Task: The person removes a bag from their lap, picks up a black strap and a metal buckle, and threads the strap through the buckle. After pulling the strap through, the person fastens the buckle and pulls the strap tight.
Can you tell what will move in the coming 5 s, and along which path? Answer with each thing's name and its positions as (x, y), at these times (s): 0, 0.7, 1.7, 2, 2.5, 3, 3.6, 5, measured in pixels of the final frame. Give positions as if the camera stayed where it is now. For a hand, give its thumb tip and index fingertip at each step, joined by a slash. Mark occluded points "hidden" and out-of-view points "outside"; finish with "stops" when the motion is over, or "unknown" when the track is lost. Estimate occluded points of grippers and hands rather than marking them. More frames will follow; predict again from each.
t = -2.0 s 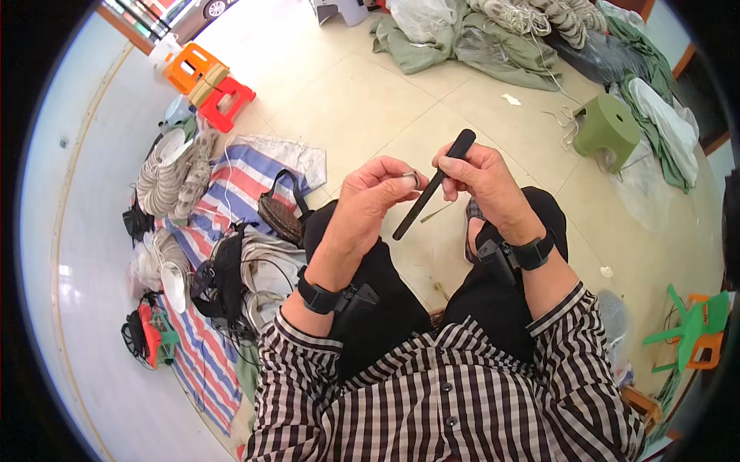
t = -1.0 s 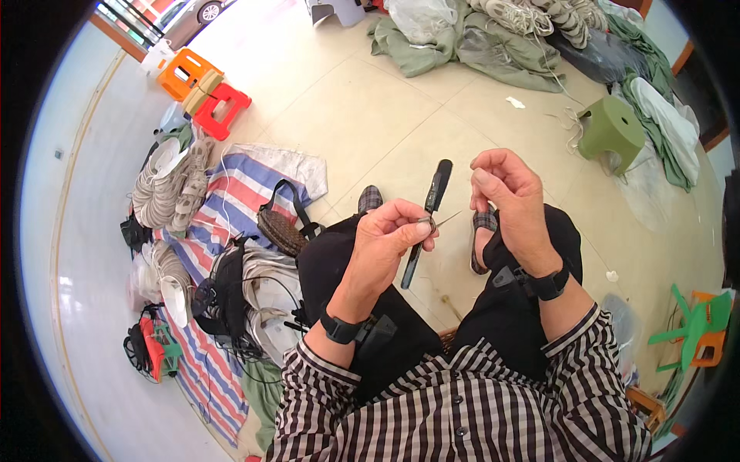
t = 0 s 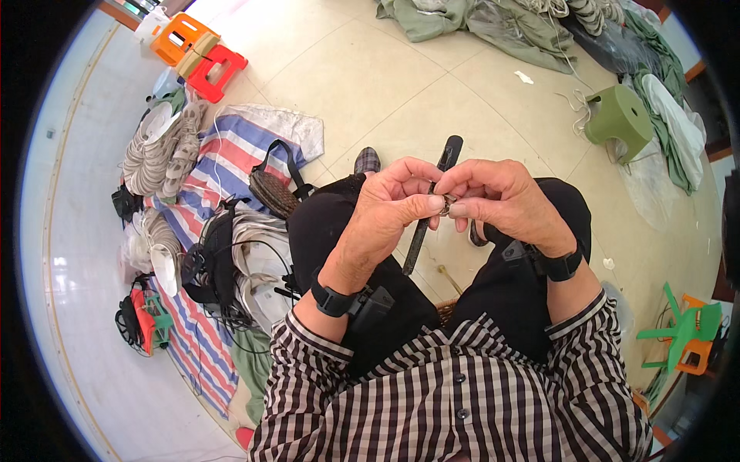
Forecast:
black strap: (430, 208) (432, 194) (444, 194) (445, 198) (445, 204) (441, 206) (445, 200) (445, 206)
small metal buckle: (446, 204) (472, 165) (465, 172) (460, 183) (454, 198) (447, 203) (455, 189) (447, 204)
left hand: (439, 196)/(441, 176) (436, 197)/(441, 167) (433, 204)/(445, 187) (434, 207)/(446, 190) (439, 208)/(447, 195) (436, 206)/(441, 195) (436, 202)/(442, 216) (438, 203)/(449, 224)
right hand: (455, 209)/(443, 197) (477, 177)/(471, 155) (475, 176)/(463, 160) (469, 186)/(458, 169) (466, 193)/(456, 178) (456, 204)/(445, 189) (463, 192)/(456, 177) (455, 203)/(448, 191)

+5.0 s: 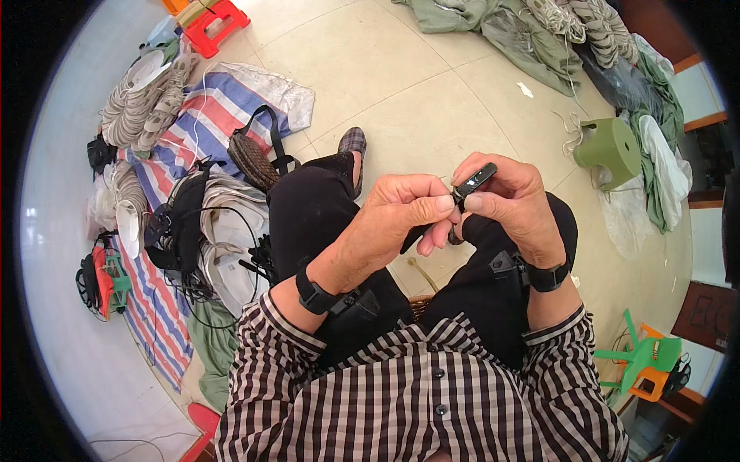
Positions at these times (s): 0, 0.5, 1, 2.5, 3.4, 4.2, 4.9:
black strap: (456, 200) (464, 175) (447, 192) (454, 227) (457, 240) (456, 247) (455, 237)
small metal buckle: (458, 199) (452, 183) hidden (468, 226) (477, 240) (477, 247) (471, 237)
left hand: (451, 195)/(456, 219) (453, 188)/(454, 198) (431, 191)/(429, 203) (441, 222)/(444, 244) (443, 234)/(445, 261) (442, 241)/(454, 255) (444, 231)/(446, 238)
right hand: (465, 199)/(459, 186) (458, 192)/(456, 182) (448, 200)/(452, 188) (467, 237)/(460, 213) (472, 247)/(466, 228) (476, 254)/(469, 237) (469, 245)/(465, 227)

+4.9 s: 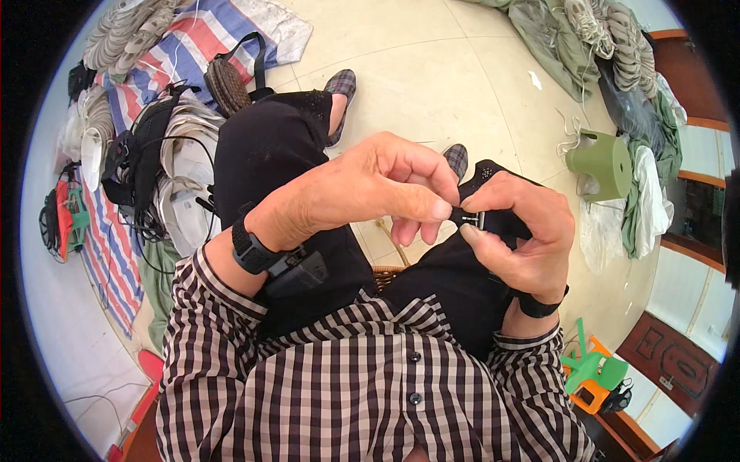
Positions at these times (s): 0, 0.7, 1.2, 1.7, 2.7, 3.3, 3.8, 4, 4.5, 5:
black strap: (460, 216) (452, 213) (457, 238) (456, 206) (449, 199) (443, 194) (444, 200) (447, 211) (445, 226) (445, 217)
small metal buckle: (479, 219) (460, 213) (471, 240) (470, 210) (465, 202) (457, 200) (461, 206) (463, 218) (467, 231) (467, 223)
left hand: (452, 206)/(448, 214) (457, 198)/(447, 218) (457, 227)/(435, 247) (455, 198)/(442, 219) (449, 185)/(440, 212) (437, 177)/(433, 205) (443, 183)/(429, 210) (447, 191)/(430, 217) (442, 210)/(418, 233) (443, 204)/(421, 226)
right hand: (472, 229)/(475, 206) (453, 225)/(459, 192) (465, 244)/(469, 222) (467, 221)/(471, 197) (472, 208)/(477, 192) (453, 209)/(460, 182) (448, 211)/(458, 189) (450, 217)/(459, 197) (458, 242)/(465, 222) (460, 233)/(465, 213)

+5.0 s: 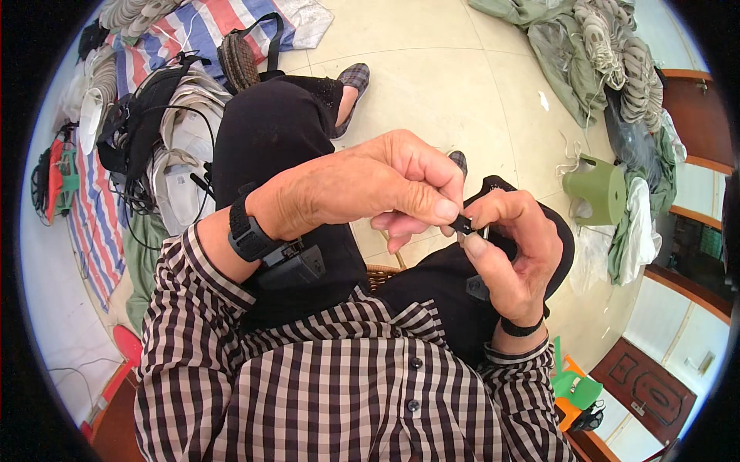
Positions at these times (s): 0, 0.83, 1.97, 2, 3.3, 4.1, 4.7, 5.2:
black strap: (462, 224) (462, 218) (465, 200) (466, 199) (459, 232) (458, 222) stops
small metal buckle: (481, 232) (482, 223) (491, 214) (491, 213) (470, 237) (472, 226) stops
left hand: (466, 211)/(439, 230) (461, 203)/(456, 226) (445, 152)/(448, 169) (449, 153)/(451, 169) (465, 212)/(449, 232) (460, 211)/(446, 229) (461, 205)/(441, 224) (464, 205)/(441, 224)
right hand: (472, 241)/(481, 223) (478, 230)/(483, 211) (491, 223)/(499, 204) (490, 223)/(499, 204) (466, 239)/(473, 217) (469, 237)/(472, 214) (475, 232)/(473, 212) (473, 229)/(472, 212)

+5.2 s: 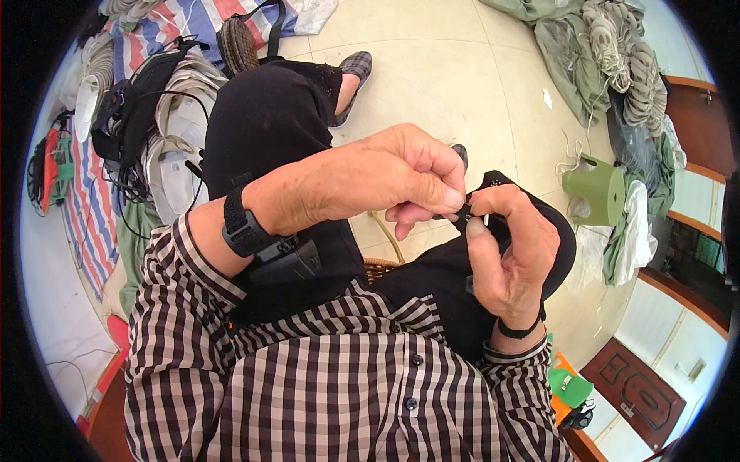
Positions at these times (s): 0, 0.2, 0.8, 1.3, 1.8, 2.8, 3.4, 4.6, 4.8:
black strap: (464, 213) (468, 210) (465, 210) (460, 203) (447, 191) (474, 144) (458, 159) (450, 130) (463, 112)
small metal buckle: (481, 217) (484, 213) (476, 209) (464, 204) (463, 206) (458, 145) hidden hidden hidden
left hand: (476, 200)/(449, 218) (474, 199)/(451, 216) (464, 204)/(453, 215) (455, 198)/(445, 200) (449, 197)/(441, 192) (446, 136)/(440, 154) (453, 138)/(444, 157) (466, 115)/(465, 131) (463, 113)/(463, 126)
right hand: (481, 225)/(482, 208) (485, 222)/(486, 204) (480, 221)/(481, 204) (467, 218)/(474, 189) (467, 210)/(472, 199) (466, 180)/(480, 160) (457, 160)/(464, 153) (538, 118)/(528, 105) (517, 113)/(501, 102)

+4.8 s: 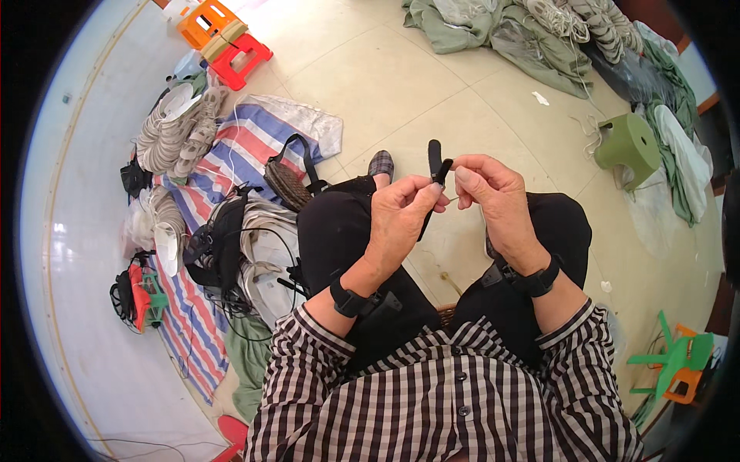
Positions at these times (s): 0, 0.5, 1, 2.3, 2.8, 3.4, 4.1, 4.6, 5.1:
black strap: (436, 187) (445, 188) (432, 186) (439, 185) (439, 190) (437, 185) (442, 201) (453, 212) (448, 229)
small metal buckle: hidden (449, 189) (435, 181) (440, 190) (441, 195) (442, 193) (449, 205) (456, 219) (458, 207)
left hand: (435, 188)/(442, 195) (446, 200)/(447, 202) (435, 189)/(436, 191) (435, 198)/(433, 199) (438, 203)/(436, 203) (437, 203)/(437, 204) (445, 215)/(440, 214) (446, 230)/(444, 229) (454, 219)/(460, 213)
right hand: (461, 170)/(452, 168) (461, 171)/(453, 176) (452, 185)/(449, 180) (449, 191)/(446, 182) (451, 195)/(445, 186) (451, 191)/(444, 181) (452, 211)/(446, 199) (457, 198)/(459, 204) (463, 182)/(464, 187)

